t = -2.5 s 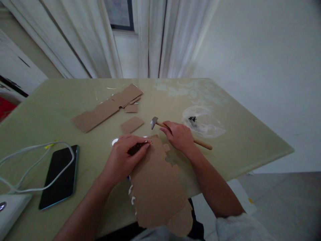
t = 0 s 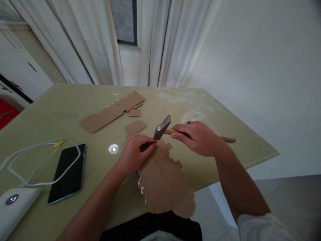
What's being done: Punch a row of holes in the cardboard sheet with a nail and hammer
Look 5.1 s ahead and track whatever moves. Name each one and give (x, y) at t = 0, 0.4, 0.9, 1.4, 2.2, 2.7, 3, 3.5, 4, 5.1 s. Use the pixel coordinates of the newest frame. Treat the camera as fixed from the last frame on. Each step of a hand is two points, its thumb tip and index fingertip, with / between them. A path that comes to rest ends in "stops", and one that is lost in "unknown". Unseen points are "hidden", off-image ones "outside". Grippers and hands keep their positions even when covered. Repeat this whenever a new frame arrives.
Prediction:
hammer with wooden handle: (170, 132) (170, 131) (173, 128) (174, 122) (171, 130) (169, 132) (170, 129) (167, 130) (165, 130) (166, 125)
large cardboard sheet with rows of holes: (164, 178) (164, 179) (164, 179) (164, 182) (162, 185) (162, 185) (163, 185) (163, 185) (163, 184) (163, 181)
left hand: (155, 144)/(157, 144) (155, 144)/(157, 144) (155, 144)/(157, 144) (156, 147)/(156, 140) (156, 151)/(155, 139) (156, 151)/(155, 140) (157, 150)/(157, 139) (157, 151)/(156, 139) (156, 151)/(155, 139) (152, 142)/(152, 139)
right hand: (171, 134)/(175, 139) (170, 133)/(174, 138) (172, 132)/(175, 138) (174, 126)/(178, 133) (173, 134)/(175, 138) (171, 136)/(174, 140) (171, 134)/(177, 138) (169, 134)/(173, 138) (167, 133)/(170, 137) (165, 126)/(165, 126)

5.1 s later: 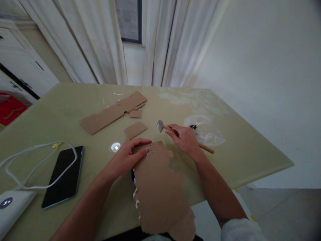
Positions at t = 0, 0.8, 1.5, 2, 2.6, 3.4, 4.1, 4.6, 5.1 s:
small metal nail: hidden (122, 144) (124, 143) (126, 135) (138, 142) (139, 142) (131, 136) (148, 131) (153, 139)
left hand: (150, 147)/(152, 143) (121, 135)/(119, 137) (123, 143)/(121, 146) (126, 135)/(126, 134) (142, 144)/(139, 150) (143, 145)/(141, 151) (133, 132)/(126, 132) (150, 128)/(148, 131) (152, 139)/(147, 137)

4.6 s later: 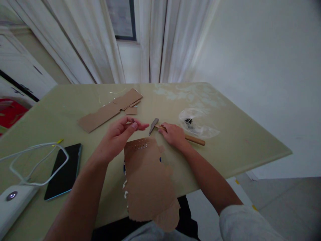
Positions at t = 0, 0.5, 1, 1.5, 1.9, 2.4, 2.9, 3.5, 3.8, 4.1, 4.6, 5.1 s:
small metal nail: (138, 125) (144, 133) (148, 139) stops
left hand: (139, 122)/(140, 126) (143, 133)/(139, 132) (148, 140)/(143, 138) (148, 143)/(145, 139) (147, 142)/(146, 142) (148, 143)/(150, 140) (148, 143)/(147, 143) (148, 143)/(148, 143) (148, 143)/(149, 144) (148, 143)/(149, 143) (148, 143)/(150, 135) (148, 143)/(150, 137)

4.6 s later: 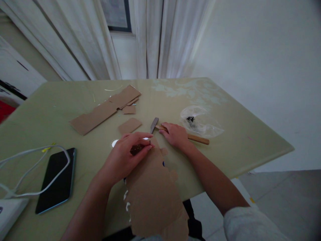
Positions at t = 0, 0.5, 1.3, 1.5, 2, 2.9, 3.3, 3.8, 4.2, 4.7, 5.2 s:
hammer with wooden handle: (159, 127) (159, 127) (159, 127) (164, 123) (171, 136) (169, 131) (169, 129) (165, 133) (165, 133) (168, 129) (168, 131)
left hand: (150, 147)/(151, 138) (150, 146)/(152, 140) (150, 146)/(150, 145) (152, 146)/(152, 146) stops
right hand: (160, 130)/(161, 127) (160, 130)/(161, 127) (161, 130)/(161, 128) (163, 126)/(164, 129) (171, 138)/(182, 144) (167, 134)/(175, 141) stops

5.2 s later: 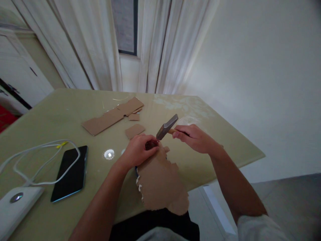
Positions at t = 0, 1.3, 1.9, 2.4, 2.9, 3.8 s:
hammer with wooden handle: (172, 131) (167, 139) (168, 138) (165, 140) (166, 123) (164, 130)
left hand: (157, 148)/(158, 145) (161, 152)/(158, 145) (161, 152)/(157, 144) (162, 152)/(157, 144) (158, 146)/(156, 142) (144, 135)/(143, 142)
right hand: (171, 134)/(176, 141) (168, 139)/(175, 146) (167, 139)/(175, 146) (167, 140)/(174, 146) (166, 124)/(169, 130) (164, 132)/(166, 133)

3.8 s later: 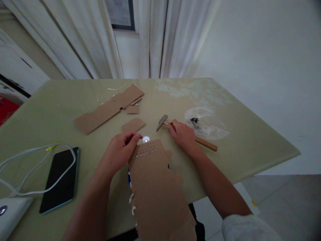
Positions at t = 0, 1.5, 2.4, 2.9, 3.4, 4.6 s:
large cardboard sheet with rows of holes: (158, 189) (158, 189) (155, 187) (161, 180) (163, 174) (161, 173)
blue plastic basket: (129, 178) (129, 178) (129, 178) (138, 166) (140, 155) (140, 153)
left hand: (141, 134)/(142, 141) (140, 132)/(140, 138) (121, 180)/(122, 162) (146, 170)/(143, 151) (148, 163)/(147, 145) (148, 162)/(147, 143)
right hand: (168, 127)/(171, 127) (170, 127)/(173, 128) (158, 131)/(156, 134) (158, 143)/(160, 141) (162, 138)/(162, 137) (163, 135)/(165, 137)

